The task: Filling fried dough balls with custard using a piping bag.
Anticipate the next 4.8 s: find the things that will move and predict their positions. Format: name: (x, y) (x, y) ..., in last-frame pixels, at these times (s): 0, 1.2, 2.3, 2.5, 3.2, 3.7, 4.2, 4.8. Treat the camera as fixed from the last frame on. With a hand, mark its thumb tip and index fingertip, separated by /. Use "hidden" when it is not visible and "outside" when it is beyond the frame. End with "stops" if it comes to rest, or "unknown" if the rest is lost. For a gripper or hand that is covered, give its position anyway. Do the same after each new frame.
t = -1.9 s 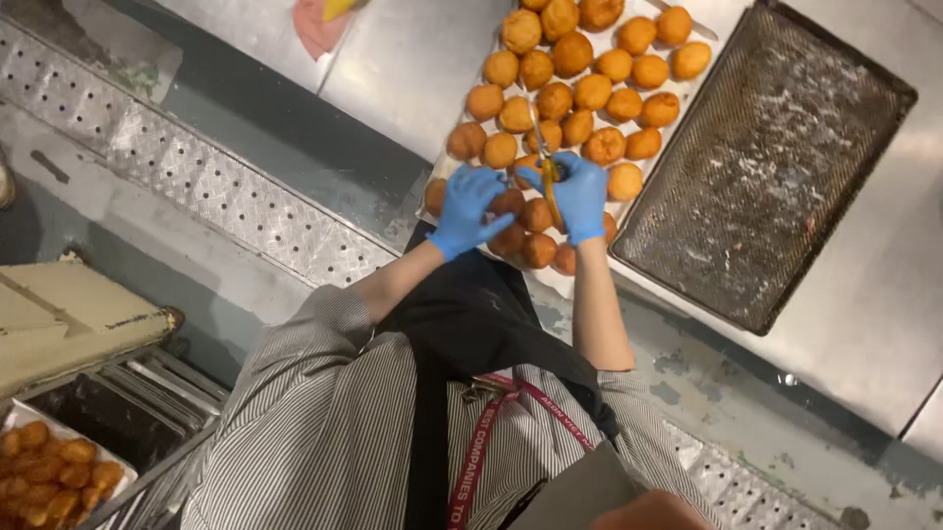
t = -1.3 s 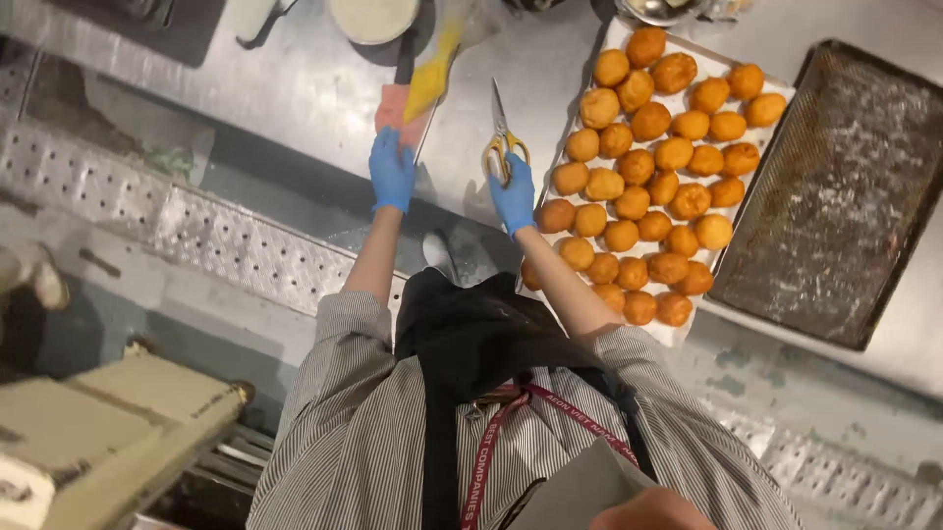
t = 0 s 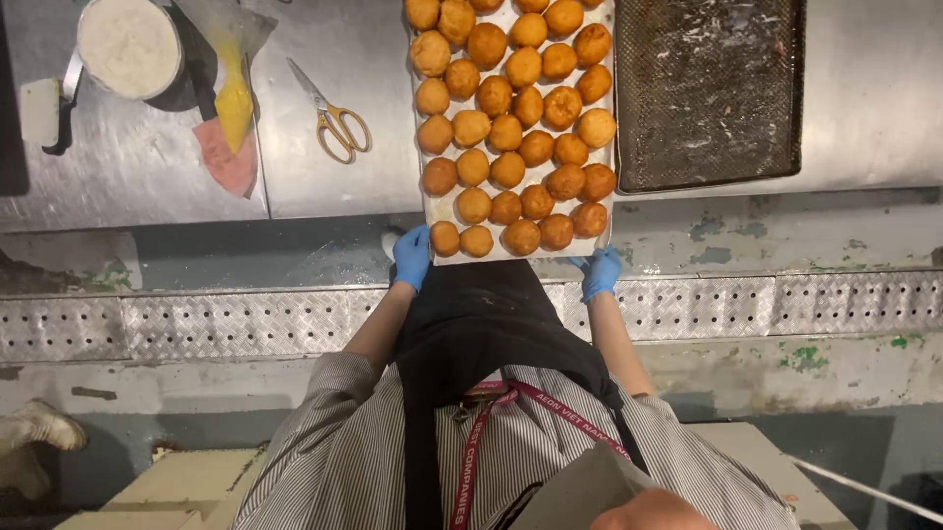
paper-lined tray of dough balls: (514, 118) (565, 134) stops
fried dough ball: (445, 237) (476, 165) (500, 187) (504, 186) (470, 195) stops
fried dough ball: (476, 240) (476, 240) (476, 240) (476, 240) (476, 240) (515, 211) (572, 183) (584, 191)
left hand: (427, 228)/(427, 224) (491, 191)/(469, 137) (510, 207)/(496, 173) (509, 208)/(503, 177) (464, 199)/(472, 185) (497, 220)/(508, 205) (534, 204)/(525, 158) (549, 208)/(543, 172)
right hand: (594, 250)/(600, 233) (499, 203)/(510, 172) (513, 207)/(511, 204) (525, 215)/(512, 204) (588, 193)/(600, 160) (601, 192)/(612, 163) (552, 218)/(558, 188) (559, 228)/(552, 191)

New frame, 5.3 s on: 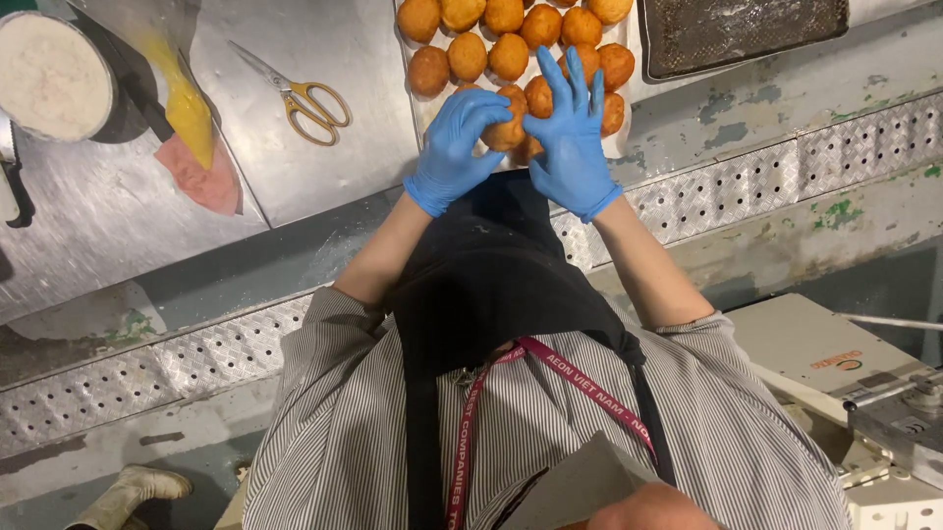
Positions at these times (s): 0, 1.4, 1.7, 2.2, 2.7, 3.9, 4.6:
fried dough ball: (504, 121) (301, 216) stops
fried dough ball: hidden (489, 112) (491, 112) (470, 114) (266, 191) stops
fried dough ball: (498, 118) (498, 118) (498, 118) (498, 118) (499, 124) (217, 265) (284, 250)
left hand: (501, 139)/(503, 112) (509, 140)/(478, 91) (502, 131)/(484, 97) (478, 130)/(469, 94) (518, 116)/(518, 113) (287, 240)/(231, 248) (310, 246)/(265, 240)
right hand: (539, 150)/(517, 131) (511, 155)/(496, 125) (525, 146)/(513, 130) (559, 140)/(555, 91) (558, 125)/(553, 84) (297, 240)/(254, 233) (340, 235)/(311, 237)

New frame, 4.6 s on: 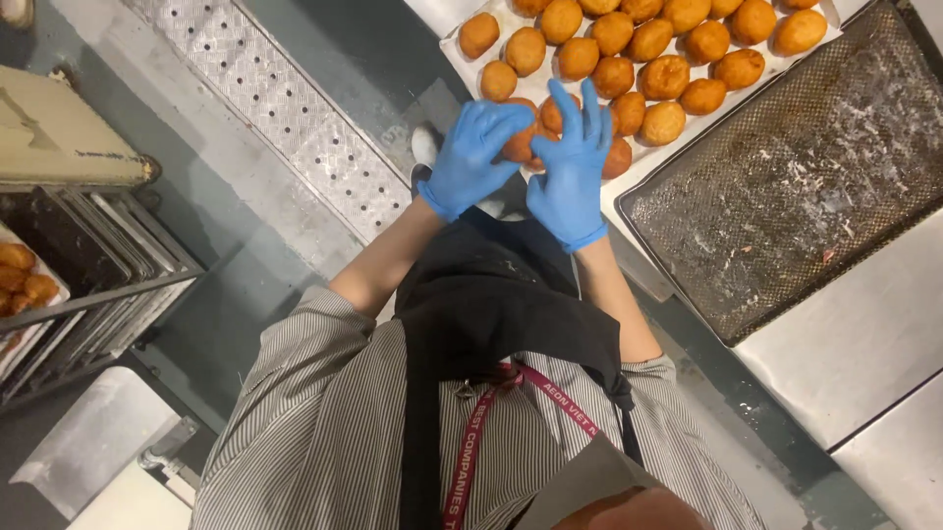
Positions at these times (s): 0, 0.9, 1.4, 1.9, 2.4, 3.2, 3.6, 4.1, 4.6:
fried dough ball: (519, 132) (543, 122) stops
fried dough ball: hidden (527, 135) (537, 134) (530, 153) (534, 142) (526, 148) stops
fried dough ball: (547, 177) (547, 177) (547, 177) (547, 177) (547, 177) (583, 175) (589, 188) (568, 202) (560, 192)
left hand: (523, 150)/(525, 112) (519, 132)/(544, 115) (541, 160)/(537, 103) (543, 177)/(542, 128) (526, 159)/(541, 135) (579, 202)/(585, 139) (583, 199)/(586, 147) (567, 204)/(579, 179) (549, 190)/(566, 174)
right hand: (539, 169)/(525, 143) (629, 220)/(643, 192) (568, 193)/(574, 165) (549, 197)/(543, 174) (615, 199)/(620, 163) (587, 217)/(600, 186) (590, 219)/(591, 190) (579, 233)/(576, 203) (629, 231)/(639, 207)

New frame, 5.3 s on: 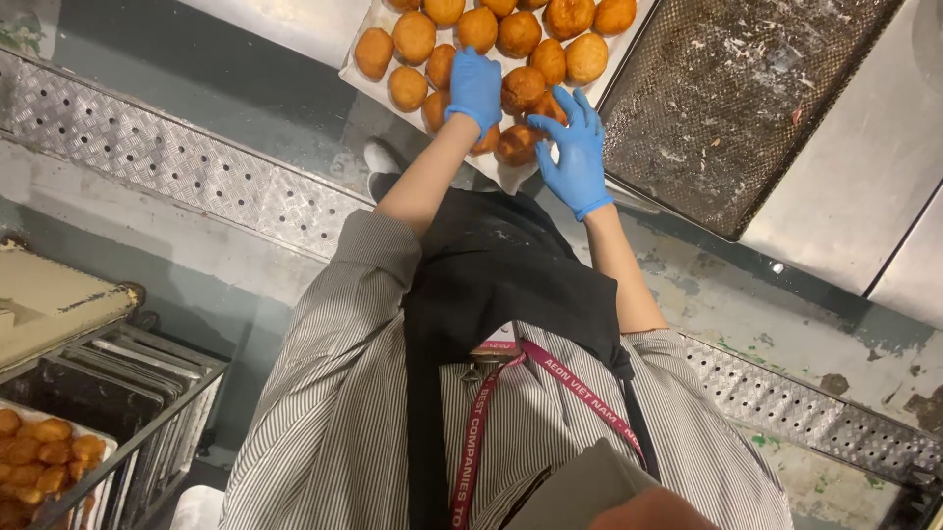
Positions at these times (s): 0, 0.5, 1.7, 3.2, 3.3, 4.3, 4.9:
fried dough ball: (480, 85) (476, 76) (469, 93) hidden hidden (456, 94) (456, 94)
fried dough ball: (522, 90) (522, 90) (522, 90) (494, 100) (495, 100) (494, 89) (494, 89)
fried dough ball: (550, 109) (550, 109) (550, 109) hidden hidden (522, 118) (542, 89)
left hand: (488, 98)/(488, 70) (483, 97)/(465, 46) (469, 100)/(467, 57) (503, 133)/(490, 70) (506, 134)/(491, 69) (512, 134)/(538, 96) (542, 134)/(540, 63)
right hand: (541, 144)/(533, 118) (538, 144)/(531, 102) (549, 136)/(547, 90) (520, 147)/(509, 122) (522, 140)/(513, 116) (601, 144)/(606, 110) (572, 140)/(563, 111)

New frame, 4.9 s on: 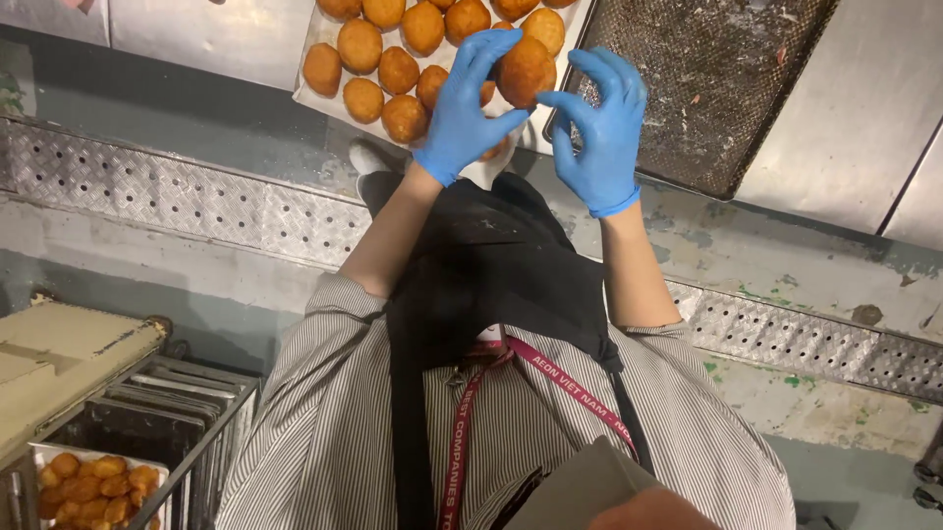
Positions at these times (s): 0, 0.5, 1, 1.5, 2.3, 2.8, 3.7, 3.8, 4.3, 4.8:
fried dough ball: (525, 71) (520, 68) (534, 89) (525, 86) (525, 97) stops
fried dough ball: (494, 146) (494, 146) hidden hidden (497, 111) (501, 143) (497, 170) stops
pale golden fried dough ball: (544, 29) (544, 29) (544, 29) (544, 29) (544, 29) (544, 29) (570, 66) (581, 75) (563, 83) (573, 161)
left hand: (533, 115)/(520, 43) (526, 99)/(509, 37) (531, 110)/(534, 63) (530, 107)/(516, 55) (510, 134)/(496, 77) (505, 159)/(511, 124) (569, 89)/(579, 43) (587, 99)/(584, 49) (574, 107)/(551, 41) (571, 179)/(561, 107)
right hand: (565, 117)/(550, 88) (562, 118)/(545, 78) (555, 127)/(548, 116) (601, 123)/(599, 86) (535, 145)/(516, 118) (516, 171)/(508, 147) (603, 147)/(612, 105) (598, 137)/(607, 94) (577, 128)/(588, 79) (560, 185)/(590, 112)

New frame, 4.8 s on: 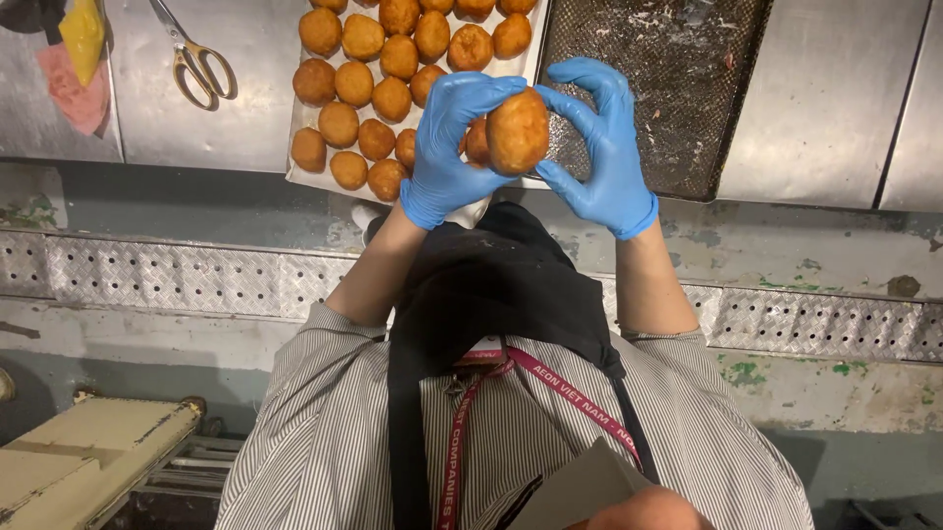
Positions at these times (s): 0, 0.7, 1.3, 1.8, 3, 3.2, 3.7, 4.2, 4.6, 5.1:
pale golden fried dough ball: (517, 131) (501, 125) (495, 119) (519, 106) (497, 75) stops
fried dough ball: (427, 85) (427, 85) (427, 85) (427, 85) (427, 85) (427, 85) (441, 85) (449, 84) (447, 76) (453, 96)
left hand: (537, 163)/(510, 94) (517, 160)/(483, 95) (502, 151)/(484, 97) (520, 131)/(520, 90) (490, 130)/(471, 78) (497, 130)/(477, 87) (474, 107)/(473, 76) (438, 111)/(460, 65) (457, 101)/(443, 50) (480, 123)/(444, 62)
right hand: (524, 167)/(538, 95) (558, 142)/(564, 121) (548, 158)/(526, 126) (550, 145)/(538, 109) (534, 132)/(513, 103) (520, 150)/(498, 126) (543, 152)/(540, 94) (580, 146)/(588, 97) (553, 145)/(543, 111) (508, 135)/(480, 111)

